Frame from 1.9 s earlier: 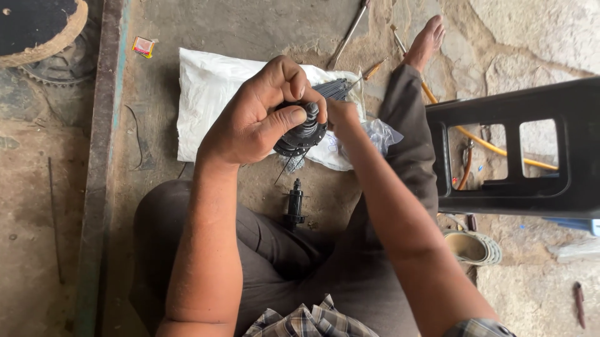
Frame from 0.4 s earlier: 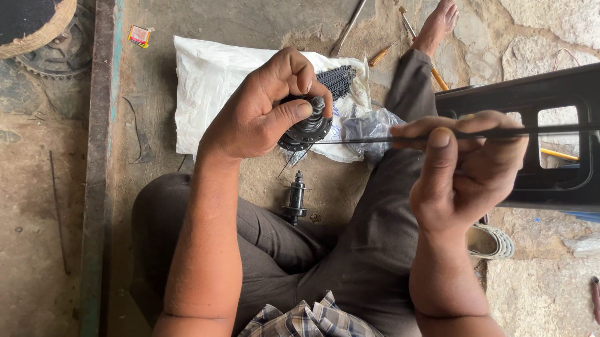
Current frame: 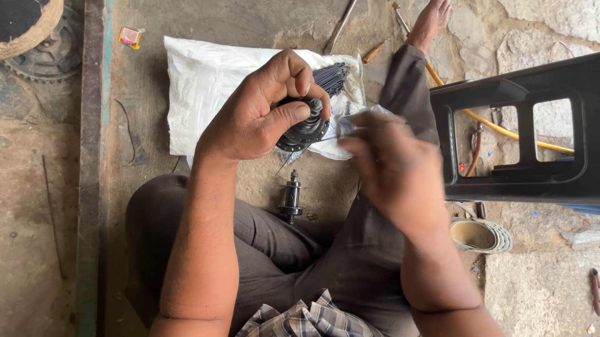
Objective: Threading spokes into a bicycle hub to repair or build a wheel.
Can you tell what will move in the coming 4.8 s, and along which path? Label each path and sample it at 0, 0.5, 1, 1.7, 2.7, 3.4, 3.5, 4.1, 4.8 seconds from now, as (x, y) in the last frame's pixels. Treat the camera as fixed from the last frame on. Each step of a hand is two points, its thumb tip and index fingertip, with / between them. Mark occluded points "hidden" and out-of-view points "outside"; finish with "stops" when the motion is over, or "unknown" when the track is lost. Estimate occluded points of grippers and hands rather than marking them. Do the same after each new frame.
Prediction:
black bicycle hub with wide flanges: (302, 124) (304, 119) (302, 117) (295, 100) (297, 101) (300, 105) (308, 108) (321, 116) (317, 115)
small bunch of black spokes: (370, 133) (449, 147) (442, 135) (453, 141) (389, 115) (380, 117) (383, 121) (388, 120) (425, 122)
left hand: (309, 111)/(297, 96) (313, 108)/(295, 87) (310, 107)/(297, 84) (312, 87)/(277, 73) (313, 88)/(273, 80) (319, 90)/(282, 85) (327, 93)/(290, 90) (342, 106)/(306, 100) (338, 103)/(299, 98)
right hand: (352, 134)/(362, 120) (449, 135)/(464, 134) (429, 128)/(444, 127) (421, 130)/(424, 125) (372, 111)/(374, 110) (388, 110)/(385, 102) (396, 103)/(386, 101) (379, 138)/(403, 83) (395, 122)/(393, 120)

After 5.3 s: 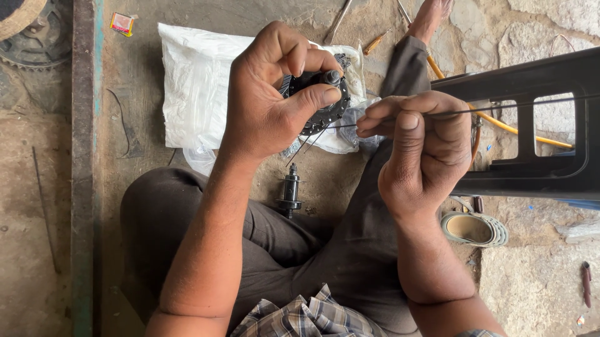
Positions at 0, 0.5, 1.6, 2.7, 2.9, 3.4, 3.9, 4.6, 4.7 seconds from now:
black bicycle hub with wide flanges: (320, 101) (319, 103) (330, 87) (320, 94) (311, 89) (310, 83) (302, 78) (298, 62) (303, 70)
small bunch of black spokes: (441, 113) (415, 117) hidden hidden hidden hidden hidden hidden hidden
small bunch of black spokes: hidden hidden hidden hidden hidden (337, 78) (419, 48) (500, 54) (494, 53)
left hand: (339, 87)/(300, 82) (338, 90)/(299, 78) (345, 82)/(313, 65) (328, 87)/(288, 73) (320, 86)/(280, 73) (317, 81)/(278, 66) (317, 72)/(275, 52) (317, 54)/(273, 44) (322, 58)/(279, 50)
right hand: (409, 111)/(407, 110) (404, 113)/(402, 110) outside outside (326, 74)/(331, 89) (319, 83)/(315, 86) (420, 34)/(417, 35) (444, 56)/(451, 63) (436, 52)/(447, 55)

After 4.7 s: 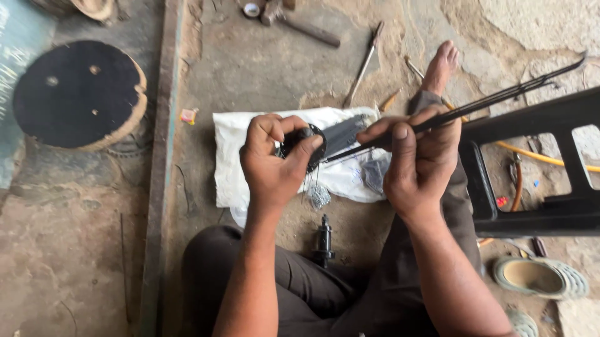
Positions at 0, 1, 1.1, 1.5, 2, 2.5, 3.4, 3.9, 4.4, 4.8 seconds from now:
small bunch of black spokes: (450, 114) (443, 115) (441, 117) (400, 132) (388, 138) (422, 137) (400, 133) (397, 136) (359, 158) (381, 167)
right hand: (402, 120)/(414, 120) (392, 125)/(404, 126) (393, 127)/(403, 126) (378, 132)/(386, 127) (373, 140)/(374, 136) (378, 145)/(381, 140) (360, 145)/(363, 142) (368, 144)/(370, 140) (348, 177)/(345, 150) (362, 167)/(362, 120)

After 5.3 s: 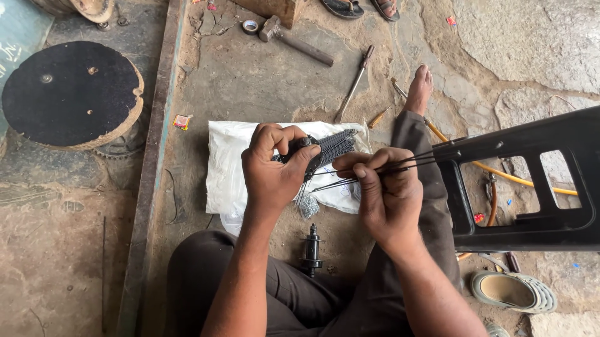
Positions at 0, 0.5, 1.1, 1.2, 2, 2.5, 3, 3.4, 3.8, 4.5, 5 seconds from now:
small bunch of black spokes: (394, 166) (391, 160) (374, 153) (376, 153) (388, 149) (391, 146) (377, 154) (423, 162) (450, 177) (443, 173) (374, 164)
left hand: (316, 144)/(288, 152) (319, 145)/(291, 150) (322, 149)/(291, 152) (323, 149)/(291, 151) (325, 152)/(294, 153) (327, 155)/(294, 155) (321, 153)/(288, 153) (317, 149)/(284, 150) (318, 148)/(287, 149) (321, 151)/(289, 153) (324, 156)/(291, 157)
right hand: (359, 168)/(370, 164) (360, 160)/(367, 159) (346, 159)/(349, 160) (349, 157)/(351, 160) (362, 155)/(365, 154) (365, 151)/(367, 150) (369, 162)/(365, 149) (402, 157)/(400, 156) (437, 167)/(432, 167) (429, 161)/(431, 159) (363, 158)/(362, 141)

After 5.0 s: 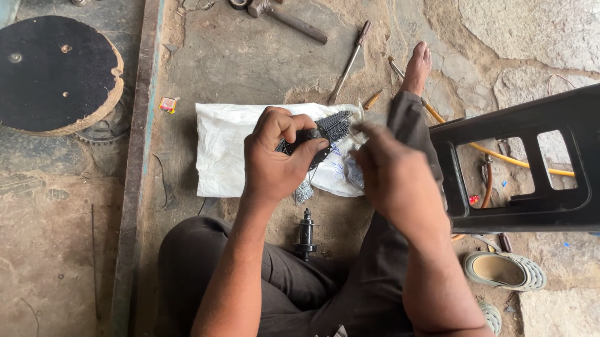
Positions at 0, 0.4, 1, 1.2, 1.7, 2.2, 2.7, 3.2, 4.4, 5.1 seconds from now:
black bicycle hub with wide flanges: (307, 148) (304, 146) (306, 144) (304, 146) (308, 147) (306, 145) (300, 145) (294, 147) (325, 113) (335, 109)
small bunch of black spokes: (380, 150) (445, 153) (410, 149) (405, 149) (388, 152) hidden hidden hidden hidden hidden
clear plastic sleeve: hidden hidden hidden hidden hidden hidden hidden hidden (252, 201) (176, 181)
left hand: (326, 139)/(290, 141) (323, 136)/(288, 140) (325, 136)/(290, 140) (324, 136)/(289, 140) (327, 140)/(293, 143) (324, 138)/(289, 140) (320, 137)/(273, 137) (313, 136)/(266, 134) (262, 170)/(238, 147) (285, 186)/(296, 181)
right hand: (368, 143)/(368, 125) (422, 145)/(428, 147) (375, 148)/(387, 142) (374, 148)/(385, 142) (375, 154)/(386, 128) (364, 151)/(362, 144) (301, 200)/(318, 120) (282, 186)/(305, 130) (340, 170)/(344, 173) (360, 168)/(366, 175)

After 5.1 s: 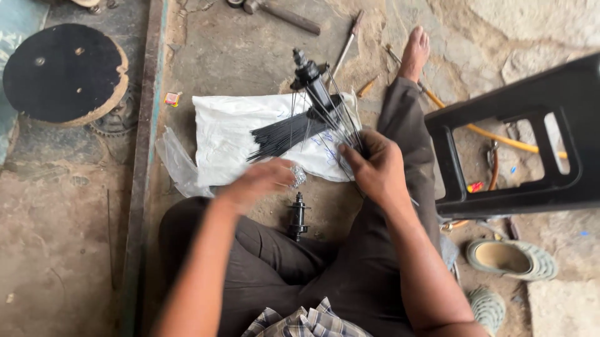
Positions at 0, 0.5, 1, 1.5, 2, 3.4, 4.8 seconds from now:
black bicycle hub with wide flanges: (315, 89) (290, 97) (316, 148) (323, 149) (318, 159) (309, 151) (277, 134)
left hand: (275, 168)/(291, 164) (177, 89)/(218, 60) (184, 41)/(207, 57) (178, 15)/(204, 34) (200, 12)/(232, 37) (187, 18)/(217, 40) outside/(216, 8)
right hand: (342, 146)/(349, 153) (316, 161)/(324, 165) (281, 169)/(289, 165) (270, 198)/(272, 154) (270, 202)/(267, 169) (295, 176)/(297, 154) (276, 186)/(275, 162)

